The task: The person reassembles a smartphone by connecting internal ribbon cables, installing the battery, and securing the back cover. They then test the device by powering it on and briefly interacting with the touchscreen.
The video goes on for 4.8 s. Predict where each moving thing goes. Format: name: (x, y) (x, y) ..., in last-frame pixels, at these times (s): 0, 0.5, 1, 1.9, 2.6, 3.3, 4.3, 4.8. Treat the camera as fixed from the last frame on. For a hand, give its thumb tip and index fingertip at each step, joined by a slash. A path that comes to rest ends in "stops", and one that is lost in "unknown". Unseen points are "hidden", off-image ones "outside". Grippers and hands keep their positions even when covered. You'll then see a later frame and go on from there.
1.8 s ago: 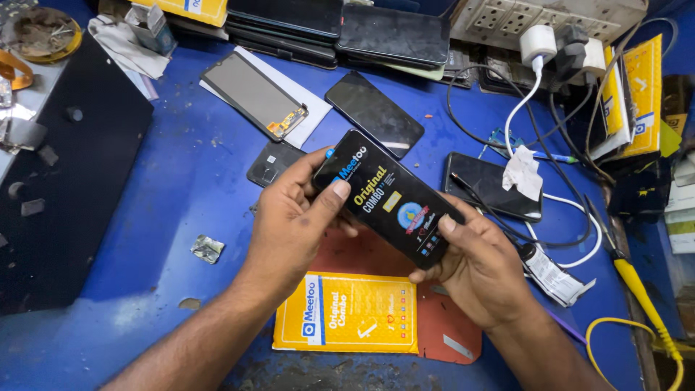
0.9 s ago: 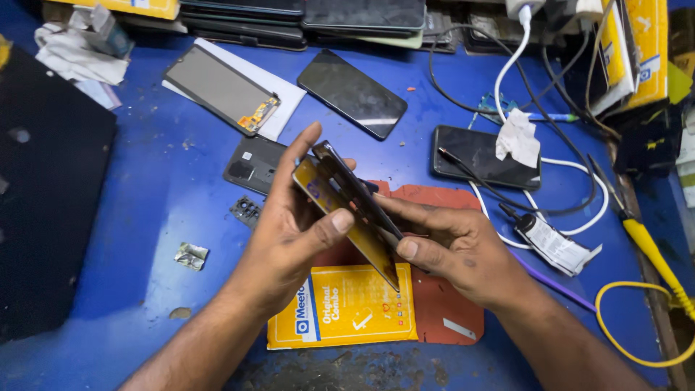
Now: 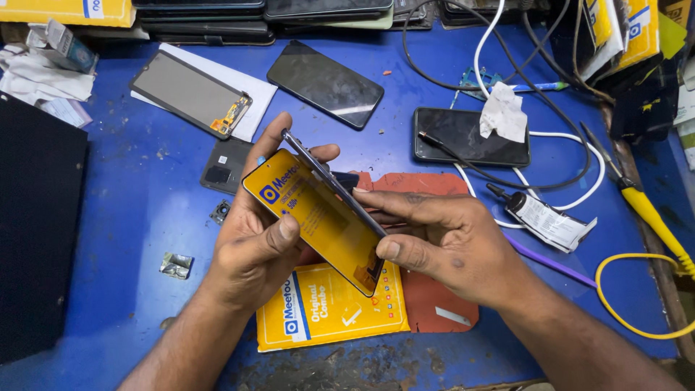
smartphone with replacement screen: (319, 215) (317, 217) (319, 219) (335, 224) (324, 201) (346, 191) (322, 204) (323, 208)
left hand: (291, 220)/(282, 119) (285, 227)/(281, 117) (288, 226)/(284, 114) (295, 186)/(321, 156) (318, 190)/(295, 140) (305, 178)/(298, 135) (321, 204)/(260, 146) (323, 211)/(267, 150)
right hand: (385, 249)/(364, 196) (382, 257)/(361, 201) (380, 265)/(364, 203) (360, 244)/(357, 206) (364, 261)/(347, 205) (391, 216)/(365, 183) (411, 257)/(417, 200) (405, 263)/(420, 217)

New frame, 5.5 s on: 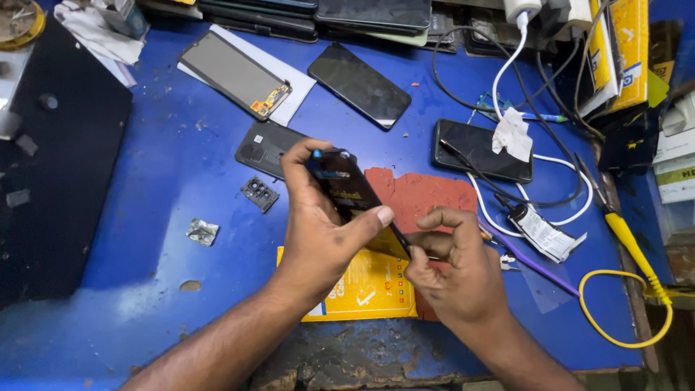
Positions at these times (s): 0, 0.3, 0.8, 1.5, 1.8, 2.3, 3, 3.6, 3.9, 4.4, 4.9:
smartphone with replacement screen: (358, 201) (362, 201) (367, 199) (377, 210) (397, 208) (384, 207) (403, 178) (361, 202) (363, 208) (358, 200) (373, 209)
left hand: (385, 212)/(328, 145) (386, 213)/(336, 145) (395, 230)/(352, 152) (402, 231)/(366, 165) (382, 228)/(388, 178) (388, 229)/(426, 180) (378, 201)/(321, 110) (356, 197)/(326, 154) (366, 211)/(347, 171) (362, 217)/(357, 174) (372, 220)/(373, 170)
right hand: (411, 250)/(430, 221) (411, 233)/(414, 209) (405, 214)/(410, 199) (419, 192)/(412, 175) (434, 208)/(426, 195) (426, 212)/(421, 200) (490, 174)/(474, 167) (424, 241)/(420, 230) (409, 233)/(404, 221) (390, 204)/(388, 197) (400, 208)/(398, 197)

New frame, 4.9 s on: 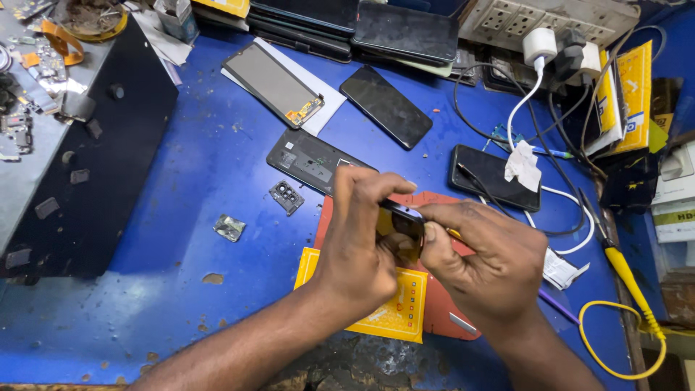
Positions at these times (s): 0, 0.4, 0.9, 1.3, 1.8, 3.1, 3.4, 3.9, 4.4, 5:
smartphone with replacement screen: (400, 222) (421, 236) (407, 240) (390, 285) (366, 298) (363, 320) (363, 317) (349, 291) (329, 290) (332, 291)
gray phone midframe: hidden hidden hidden (392, 286) (365, 299) (357, 322) (357, 319) (347, 289) (430, 184) (423, 195)
left hand: (394, 232)/(405, 185) (401, 243)/(428, 210) (427, 255)/(466, 250) (297, 230)/(338, 185) (307, 245)/(353, 210) (327, 263)/(373, 236) (321, 259)/(368, 232) (264, 253)/(323, 207) (327, 289)/(304, 205) (335, 296)/(305, 207)
right hand: (427, 222)/(425, 212) (442, 240)/(445, 230) (429, 263)/(435, 240) (438, 337)/(434, 324) (402, 330)/(408, 304) (365, 303)/(363, 285) (368, 302)/(369, 286) (366, 354)/(388, 298) (431, 230)/(452, 187) (385, 356)/(410, 287)

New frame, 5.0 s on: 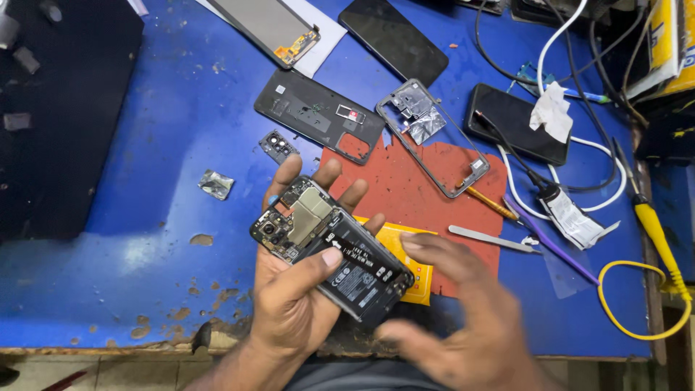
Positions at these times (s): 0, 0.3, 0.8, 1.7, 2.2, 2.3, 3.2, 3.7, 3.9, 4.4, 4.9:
smartphone with replacement screen: (331, 252) (349, 243) (350, 258) stops
gold precision screwdriver: (491, 203) (491, 203) (491, 203) (491, 203) (491, 203) (491, 203) (467, 276) (440, 275) (425, 278) (425, 313) hidden
small black speaker module: (389, 301) (399, 277) (408, 272) stops
left hand: (335, 257)/(299, 159) (325, 241)/(293, 171) (262, 254)/(252, 207) (373, 300)/(378, 246) (371, 299)/(378, 244) (371, 298)/(378, 244) (381, 296)/(384, 238) (383, 298)/(385, 239) (381, 296)/(387, 236) stops
right hand: (389, 319)/(418, 247) (374, 300)/(401, 220) (393, 306)/(409, 218) (503, 264)/(502, 241) (569, 240)/(575, 229) (552, 234)/(555, 222) (466, 288)/(501, 259) (441, 290)/(464, 266) (425, 311)/(431, 293) (428, 300)/(411, 281) (369, 375)/(353, 363)

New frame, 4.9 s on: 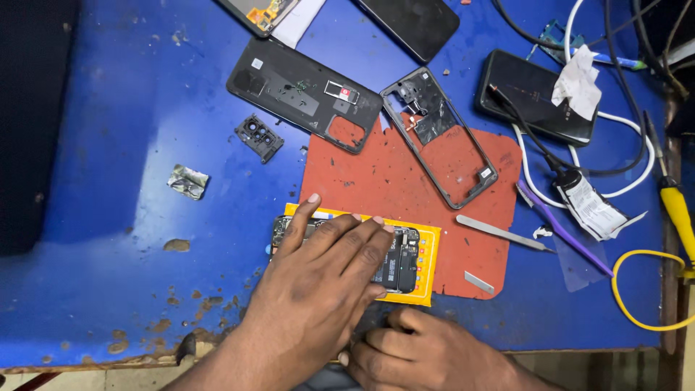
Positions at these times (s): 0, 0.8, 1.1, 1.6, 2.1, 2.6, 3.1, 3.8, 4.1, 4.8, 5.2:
gold precision screwdriver: hidden hidden hidden hidden hidden hidden (486, 267) (430, 287) (429, 275) (419, 280) (421, 276)
left hand: (376, 289)/(383, 231) (313, 376)/(305, 367) (318, 361)/(317, 353) (305, 350)/(307, 325) (317, 353)/(315, 324) outside (371, 304)/(381, 274) (369, 309)/(380, 277) (370, 308)/(381, 277) (369, 308)/(379, 279) (376, 299)/(381, 274)
right hand: (365, 372)/(349, 361) (373, 382)/(350, 366) (378, 379)/(352, 360) (377, 380)/(353, 361) (377, 382)/(351, 359) outside/(365, 383) (466, 275)/(523, 239) (418, 307)/(431, 304) (425, 293)/(433, 282) (441, 278)/(445, 272) (439, 282)/(442, 280)

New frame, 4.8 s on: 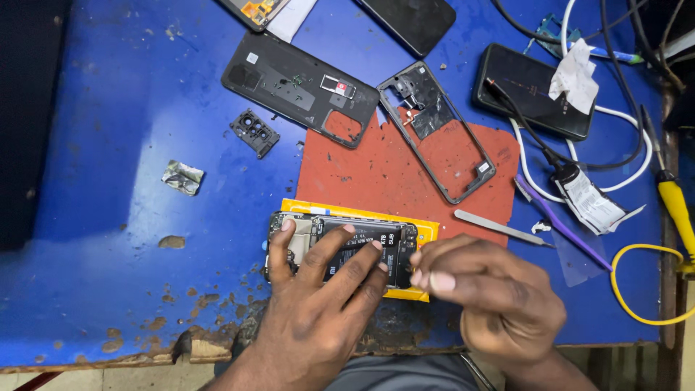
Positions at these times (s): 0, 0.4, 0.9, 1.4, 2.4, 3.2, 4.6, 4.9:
gold precision screwdriver: (417, 276) (418, 272) (429, 280) (429, 262) (515, 255) (445, 242) (463, 254) (463, 252)
small black speaker module: (404, 272) (404, 272) (403, 270) (402, 269) (464, 261) hidden hidden hidden
left hand: (367, 304)/(377, 275) (373, 296)/(378, 271) (393, 289)/(398, 265) (359, 186)/(372, 175) (351, 287)/(358, 249) (378, 295)/(384, 234) (313, 236)/(315, 213) (311, 234)/(312, 212)
right hand: (439, 274)/(442, 267) (437, 278)/(439, 275) (471, 282)/(496, 268) (398, 300)/(412, 248) (465, 266)/(463, 246) (441, 249)/(420, 237) (431, 250)/(428, 236) (429, 250)/(427, 235)

